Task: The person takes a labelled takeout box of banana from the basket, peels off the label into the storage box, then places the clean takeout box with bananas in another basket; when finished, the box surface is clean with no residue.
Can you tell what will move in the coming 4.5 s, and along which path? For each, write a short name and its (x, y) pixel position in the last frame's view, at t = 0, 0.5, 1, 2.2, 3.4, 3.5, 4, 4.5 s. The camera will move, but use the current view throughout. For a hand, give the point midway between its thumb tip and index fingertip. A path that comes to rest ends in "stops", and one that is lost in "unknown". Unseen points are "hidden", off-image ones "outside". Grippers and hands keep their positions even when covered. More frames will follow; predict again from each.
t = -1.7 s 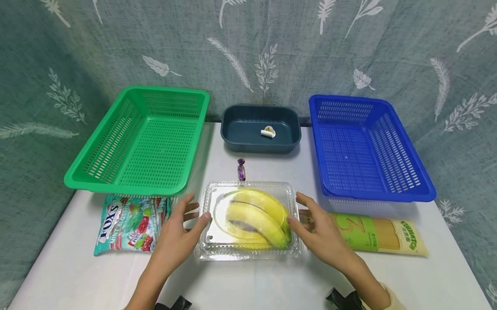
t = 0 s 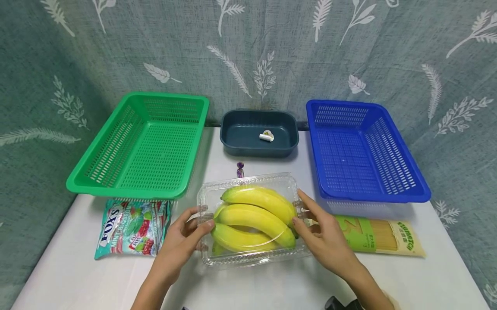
clear plastic takeout box of bananas: (250, 219) (248, 213) (245, 203) (212, 173) (149, 138) (143, 137) (131, 131) (142, 126)
left hand: (204, 213) (199, 210) (197, 207) (162, 187) (111, 169) (107, 167) (95, 159) (107, 143)
right hand: (287, 204) (286, 196) (283, 178) (249, 137) (221, 128) (217, 128) (192, 123) (195, 128)

